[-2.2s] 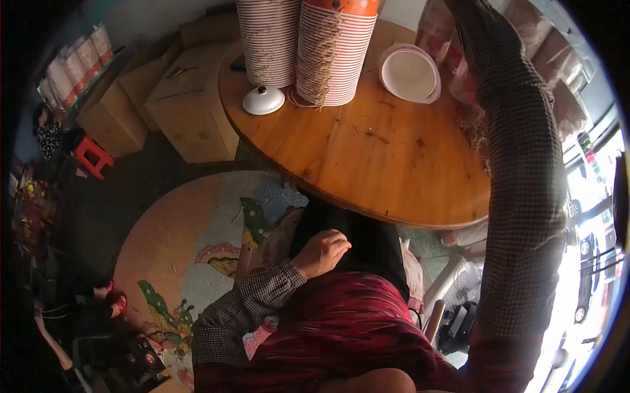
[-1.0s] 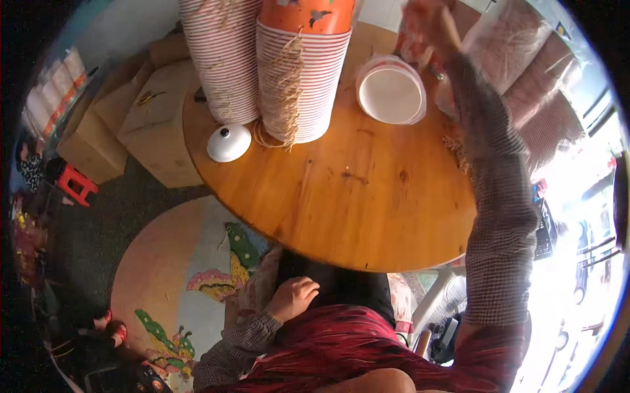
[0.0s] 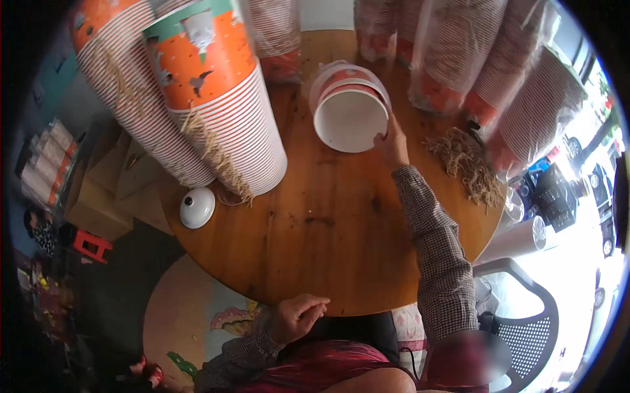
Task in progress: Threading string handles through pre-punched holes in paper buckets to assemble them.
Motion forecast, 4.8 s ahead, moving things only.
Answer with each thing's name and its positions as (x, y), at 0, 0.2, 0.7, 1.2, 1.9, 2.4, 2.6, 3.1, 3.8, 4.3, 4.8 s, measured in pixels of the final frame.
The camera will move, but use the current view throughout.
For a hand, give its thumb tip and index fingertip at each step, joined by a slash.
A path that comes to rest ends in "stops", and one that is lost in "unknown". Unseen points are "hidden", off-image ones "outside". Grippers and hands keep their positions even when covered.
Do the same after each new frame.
orange Halloween paper bucket: (350, 116) (362, 129) (343, 136) (344, 171) (353, 162) (382, 158) (382, 158) (382, 158) (382, 158) (382, 158) (370, 154)
tan twine string: hidden hidden hidden hidden hidden hidden hidden hidden (418, 194) (393, 192) (358, 208)
left hand: (323, 306)/(328, 299) (332, 261)/(332, 244) (324, 160)/(319, 156) (309, 177)/(305, 168) (315, 171)/(303, 155) (354, 202)/(350, 188) (412, 238)/(416, 228) (428, 178)/(425, 153) (402, 210)/(400, 216) (352, 217)/(353, 217) (350, 184)/(348, 175)
right hand: (383, 132)/(389, 105) (394, 147)/(402, 118) (389, 151)/(389, 132) (444, 146)/(446, 141) (442, 146)/(442, 147) (435, 146)/(435, 144) (432, 150)/(431, 148) (430, 158)/(427, 155) (441, 153)/(440, 149) (460, 150)/(460, 143) (355, 164)/(348, 167)

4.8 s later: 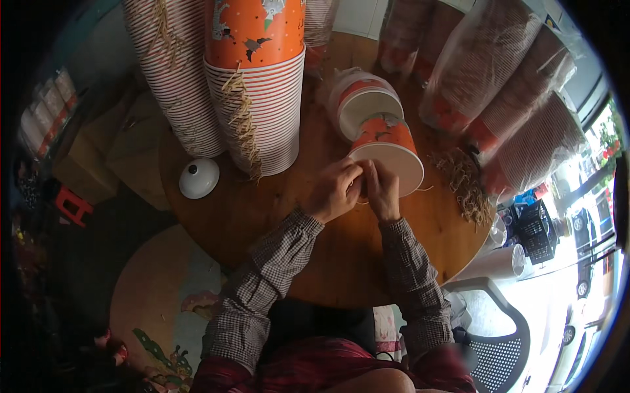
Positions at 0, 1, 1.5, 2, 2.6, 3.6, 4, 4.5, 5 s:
orange Halloween paper bucket: (386, 153) (379, 150) (376, 149) (380, 149) (386, 150) (338, 142) (361, 146) (367, 144) (375, 145)
tan twine string: (366, 201) (367, 201) (372, 196) (365, 210) (366, 209) (410, 187) (406, 187) (405, 188) (396, 186)
left hand: (362, 178)/(363, 169) (357, 173)/(350, 192) (353, 174)/(349, 173) (357, 182)/(354, 179) (361, 188)/(362, 181) (352, 185)/(353, 176) (355, 177)/(357, 166) (350, 171)/(353, 162) (345, 169)/(350, 164)
right hand: (370, 160)/(361, 163) (366, 182)/(365, 183) (374, 182)/(372, 181) (363, 185)/(362, 187) (376, 189)/(378, 187) (380, 170)/(377, 170) (371, 180)/(371, 179) (364, 185)/(365, 183) (356, 194)/(360, 185)

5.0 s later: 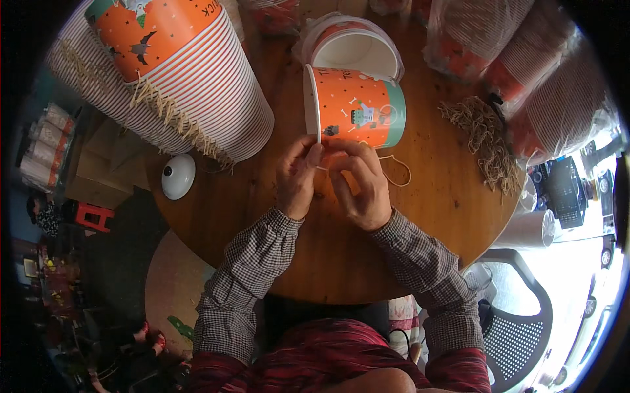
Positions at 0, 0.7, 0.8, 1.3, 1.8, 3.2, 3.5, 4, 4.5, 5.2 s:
orange Halloween paper bucket: (353, 108) (360, 108) (358, 108) (347, 107) (360, 106) (334, 107) (336, 107) (344, 107) (340, 106) (329, 100)
tan twine string: (389, 159) (382, 167) (382, 167) (382, 166) (390, 170) (348, 147) (341, 155) (336, 157) (336, 159) (327, 166)
left hand: (318, 146)/(326, 137) (325, 146)/(332, 138) (326, 147)/(332, 139) (329, 152)/(332, 143) (335, 155)/(335, 153) (334, 142)/(327, 130) (337, 147)/(328, 138) (336, 148)/(329, 140) (338, 148)/(334, 128) (320, 140)/(321, 139)
right hand: (336, 175)/(337, 164) (329, 194)/(326, 180) (329, 194)/(325, 180) (330, 193)/(328, 183) (337, 181)/(338, 174) (377, 137)/(376, 137) (355, 154)/(354, 150) (353, 153)/(353, 155) (352, 158)/(350, 154) (358, 148)/(358, 145)

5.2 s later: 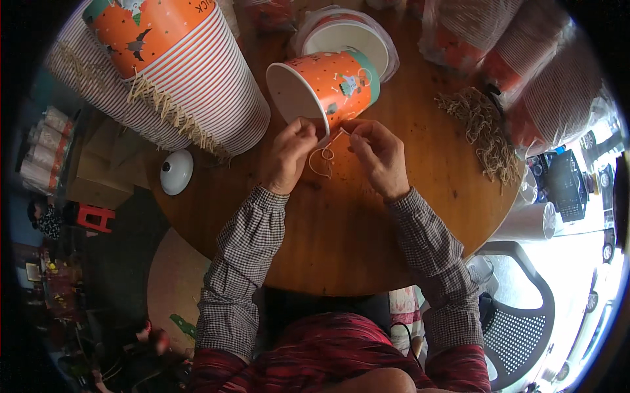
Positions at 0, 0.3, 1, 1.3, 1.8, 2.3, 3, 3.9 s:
orange Halloween paper bucket: (324, 91) (324, 95) (319, 95) (319, 95) (321, 97) (321, 98) (326, 85) (338, 86)
left hand: (315, 131)/(318, 130) (319, 127)/(324, 121) (326, 136)/(331, 120) (330, 137)/(334, 127) (333, 139)/(335, 137) (330, 137)/(332, 133) (327, 130)/(328, 126) (330, 132)/(335, 129)
right hand: (354, 138)/(354, 135) (353, 139)/(354, 138) (351, 142)/(354, 140) (351, 143)/(352, 139) (346, 143)/(348, 139) (345, 145)/(347, 143) (346, 149)/(343, 141) (344, 147)/(345, 136)

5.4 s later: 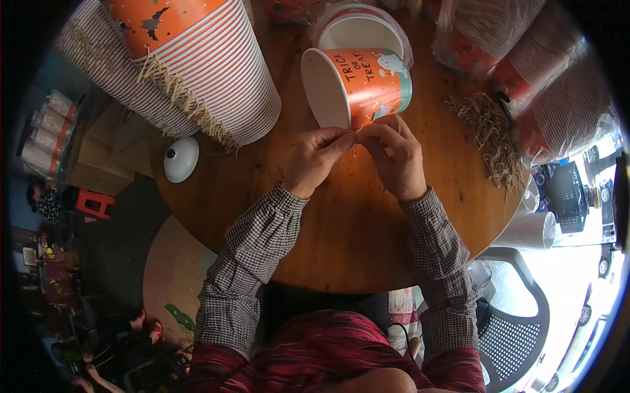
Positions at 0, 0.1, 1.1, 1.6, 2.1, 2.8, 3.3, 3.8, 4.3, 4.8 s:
left hand: (351, 136)/(357, 140) (352, 136)/(357, 139) (347, 133)/(346, 133) (347, 135)/(346, 133) (347, 138)/(347, 135) (343, 135)/(351, 135) (343, 133)/(353, 135) (349, 134)/(353, 138) (348, 136)/(349, 144) (354, 140)/(355, 130)
right hand: (365, 140)/(363, 134) (365, 139)/(364, 133) (354, 142)/(359, 137) (357, 143)/(358, 135) (358, 140)/(359, 136) (359, 137)/(358, 133) (357, 143)/(355, 135) (365, 134)/(362, 131) (372, 126)/(370, 128) (372, 126)/(370, 128)

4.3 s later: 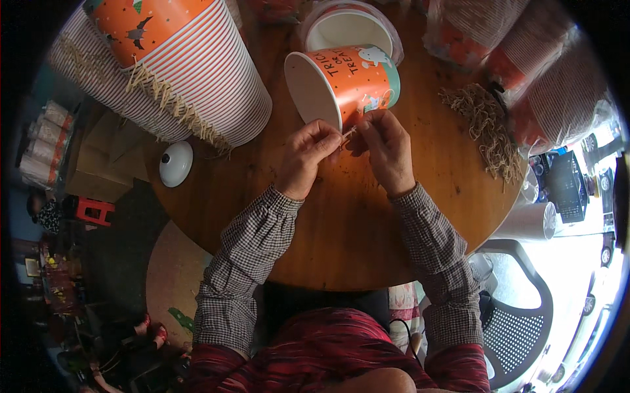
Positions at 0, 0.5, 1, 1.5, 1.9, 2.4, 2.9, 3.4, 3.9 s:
tan twine string: (348, 136) (345, 135) (346, 139) (348, 144) (348, 145) (345, 145) (339, 144) (333, 140) (338, 136)
left hand: (338, 133)/(341, 141) (345, 136)/(346, 126) (337, 132)/(340, 126) (341, 137)/(341, 134) (340, 135)/(341, 132) (335, 132)/(336, 129) (336, 131)/(339, 126) (328, 124)/(328, 113) (321, 124)/(320, 126)
right hand: (363, 121)/(361, 124) (363, 121)/(360, 123) (377, 110)/(361, 114) (366, 120)/(362, 123) (356, 124)/(353, 123) (350, 129)/(349, 123) (346, 137)/(342, 136) (339, 147)/(337, 149) (349, 132)/(347, 138)

